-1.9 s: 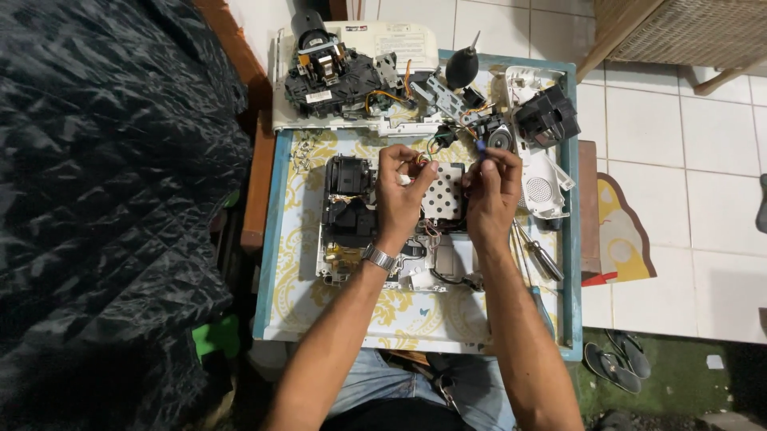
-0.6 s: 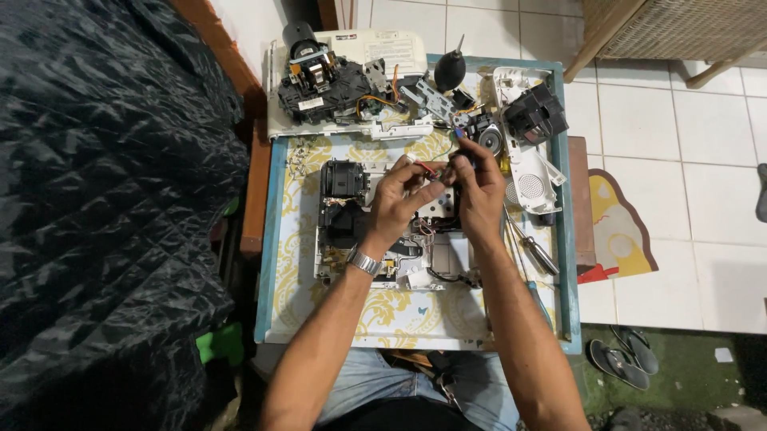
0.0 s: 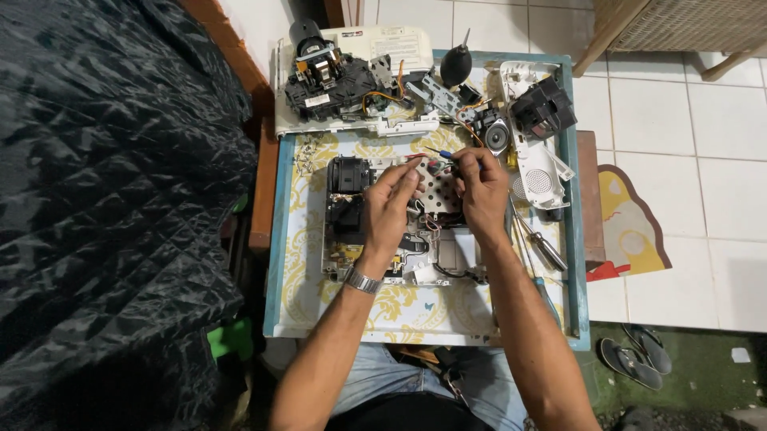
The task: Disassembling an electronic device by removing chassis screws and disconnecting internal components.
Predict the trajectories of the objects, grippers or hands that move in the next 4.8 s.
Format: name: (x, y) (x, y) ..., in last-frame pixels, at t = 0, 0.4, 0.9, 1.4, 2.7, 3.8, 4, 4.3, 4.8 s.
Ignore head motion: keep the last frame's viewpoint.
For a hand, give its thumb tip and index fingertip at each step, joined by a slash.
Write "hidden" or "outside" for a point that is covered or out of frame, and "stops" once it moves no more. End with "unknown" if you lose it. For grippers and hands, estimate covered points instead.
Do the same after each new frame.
black power socket with wires: (446, 169) (445, 171) (448, 177) (443, 163) (450, 159) (451, 163) (450, 165) (441, 163) (433, 194)
small blue screwdriver: (446, 154) (452, 166) (454, 151) (455, 136) (464, 135) (464, 139) (464, 141) (467, 143) (465, 155)
left hand: (414, 176)/(421, 163) (396, 171)/(404, 153) (376, 161)/(388, 160) (428, 180)/(429, 165) (434, 214)/(437, 184) (419, 190)/(413, 172) (438, 182)/(426, 162) (431, 179)/(433, 159) (424, 202)/(422, 184)
right hand: (469, 154)/(455, 156) (469, 157)/(452, 165) (465, 158)/(453, 178) (452, 164)/(454, 150) (453, 168)/(463, 152) (447, 174)/(465, 150) (447, 176)/(468, 148) (470, 169)/(473, 143) (473, 159)/(470, 146)

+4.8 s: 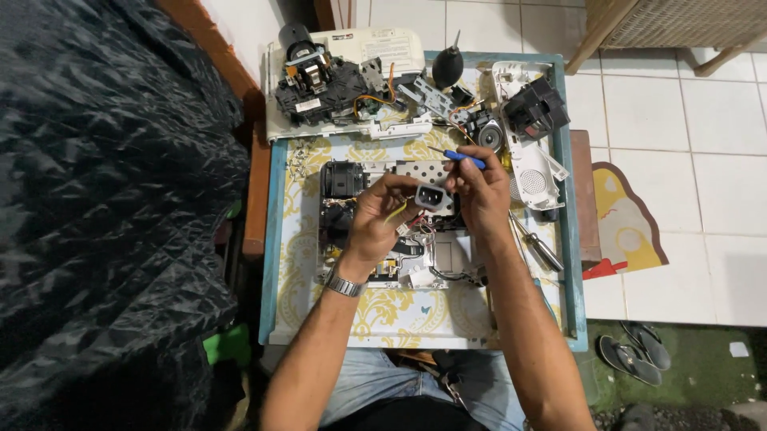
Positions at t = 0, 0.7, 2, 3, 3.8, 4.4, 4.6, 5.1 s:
black power socket with wires: (429, 196) (431, 220) (351, 144) (427, 92) (359, 125) stops
small blue screwdriver: (460, 157) (459, 158) (456, 164) (459, 184) (459, 165) (446, 163) (473, 175) (527, 262)
left hand: (419, 205)/(417, 187) (376, 231)/(419, 207) (342, 163)/(336, 151) (445, 106)/(439, 98) (513, 398)/(534, 380) (297, 290)/(297, 278) (322, 286)/(312, 270) (348, 281)/(335, 264)
right hand: (468, 160)/(464, 147) (467, 161)/(464, 148) (457, 166)/(455, 155) (465, 181)/(460, 178) (456, 169)/(468, 157) (460, 159)/(461, 145) (487, 179)/(491, 152) (519, 275)/(533, 277)

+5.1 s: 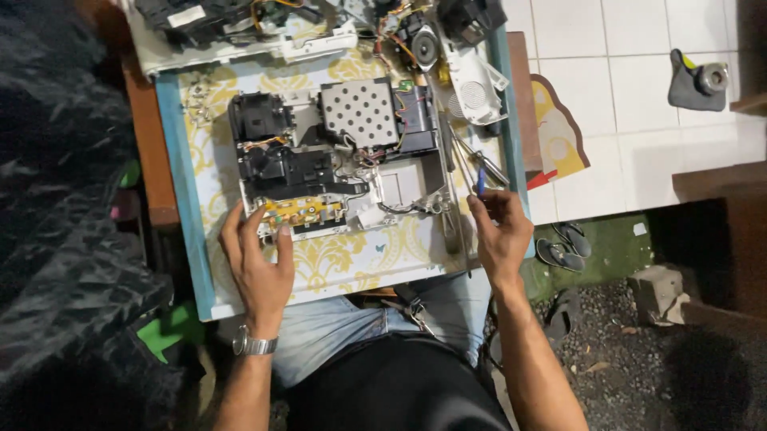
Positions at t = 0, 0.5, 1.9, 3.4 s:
small blue screwdriver: (481, 181) (460, 186) hidden (456, 209)
long black-handled screwdriver: (454, 204) (454, 204) (454, 204) (496, 199)
left hand: (286, 227)/(266, 208) (286, 228)/(268, 208) (284, 235)/(266, 214) (317, 180)/(322, 177)
right hand: (470, 196)/(484, 196) (459, 200)/(462, 197) (469, 197)/(474, 199) (521, 194)/(481, 188)

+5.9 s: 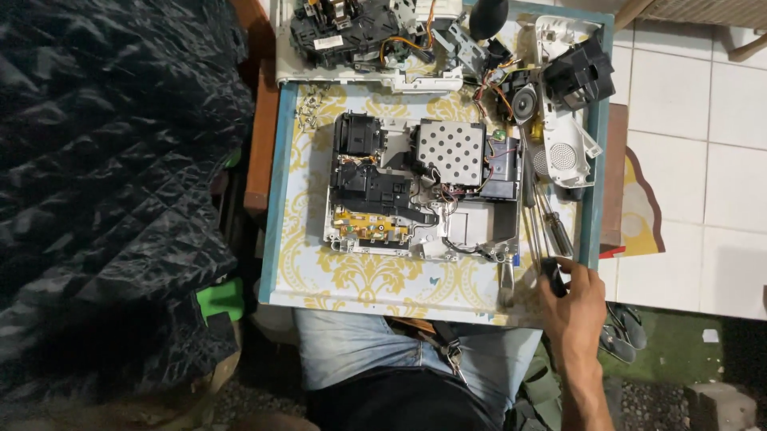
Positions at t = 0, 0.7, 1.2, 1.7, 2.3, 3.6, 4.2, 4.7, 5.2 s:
long teal-handled screwdriver: (549, 263) (650, 272) (691, 261) (519, 224) (472, 194) (464, 188) (458, 188) (431, 210) (428, 187)
right hand: (541, 281)/(560, 264) (657, 299)/(704, 297) (755, 307)/(751, 292) (545, 211)/(648, 200) (484, 172)/(534, 140) (462, 173)/(507, 125) (458, 188)/(502, 133) (497, 216)/(498, 155) (428, 189)/(466, 117)

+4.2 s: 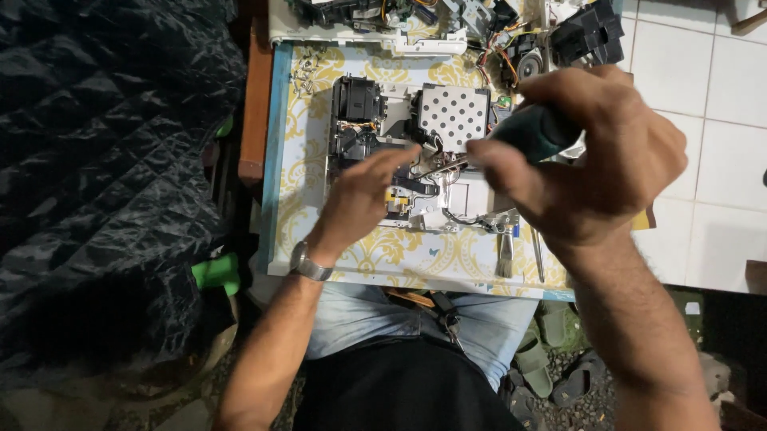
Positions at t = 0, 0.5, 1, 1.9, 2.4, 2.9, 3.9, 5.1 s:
long teal-handled screwdriver: (485, 148) (464, 167) (450, 146) (469, 148) (454, 143) (473, 134) (609, 135) (446, 122)
left hand: (386, 177)/(413, 147) (408, 179)/(420, 147) (442, 172)/(432, 178) (427, 181)/(447, 172) (433, 174)/(445, 162) (403, 175)/(424, 159) (302, 116)/(310, 106) (396, 168)/(416, 153)
right hand: (480, 152)/(530, 92) (530, 179)/(533, 110) (444, 154)/(495, 70) (504, 123)/(462, 143) (429, 163)/(428, 149) (454, 151)/(451, 138) (529, 147)/(568, 116) (421, 130)/(427, 107)

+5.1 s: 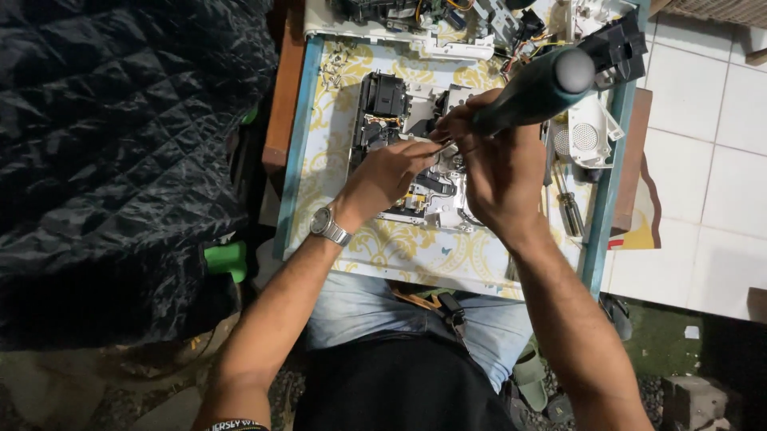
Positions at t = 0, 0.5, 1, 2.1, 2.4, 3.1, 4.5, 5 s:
long teal-handled screwdriver: (482, 123) (491, 122) (487, 120) (493, 103) (477, 120) (451, 113) (496, 105) (602, 103)
left hand: (418, 168)/(438, 155) (421, 169)/(437, 153) (418, 170)/(435, 154) (418, 149)/(427, 137) (424, 165)/(437, 160) (425, 155)/(428, 164) (396, 162)/(422, 151) (413, 165)/(422, 154)
right hand: (455, 129)/(466, 107) (463, 128)/(480, 102) (463, 125)/(481, 102) (539, 91)/(485, 97) (504, 123)/(457, 87) (512, 109)/(422, 100) (469, 133)/(462, 111) (522, 134)/(533, 114)

